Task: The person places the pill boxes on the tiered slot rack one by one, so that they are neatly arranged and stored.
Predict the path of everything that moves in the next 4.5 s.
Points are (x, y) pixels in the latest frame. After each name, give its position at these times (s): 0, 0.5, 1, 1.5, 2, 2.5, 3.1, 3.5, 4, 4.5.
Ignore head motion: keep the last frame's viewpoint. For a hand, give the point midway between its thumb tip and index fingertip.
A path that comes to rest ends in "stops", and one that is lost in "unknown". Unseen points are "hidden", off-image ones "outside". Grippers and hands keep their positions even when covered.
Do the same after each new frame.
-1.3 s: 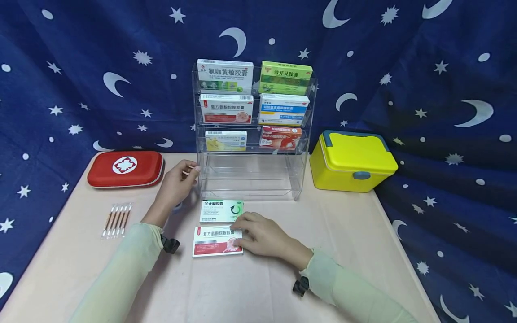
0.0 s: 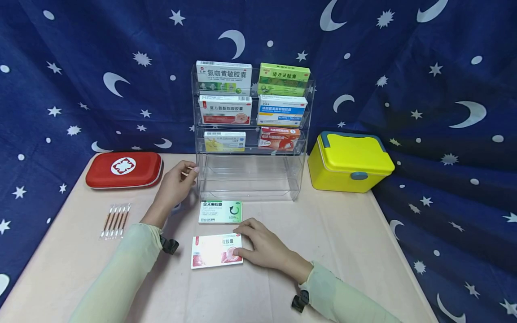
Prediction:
red and white pill box: (217, 251) (222, 239) (222, 243) (221, 245) (235, 168) (228, 162) stops
right hand: (236, 245) (242, 235) (243, 239) (243, 242) (258, 168) (247, 156) (249, 160) (248, 180) (235, 215) (240, 220)

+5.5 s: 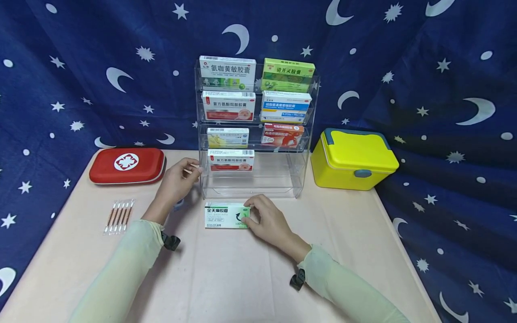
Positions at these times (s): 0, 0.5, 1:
green and white pill box: (227, 216) (227, 218) (278, 158)
right hand: (247, 215) (249, 216) (302, 158)

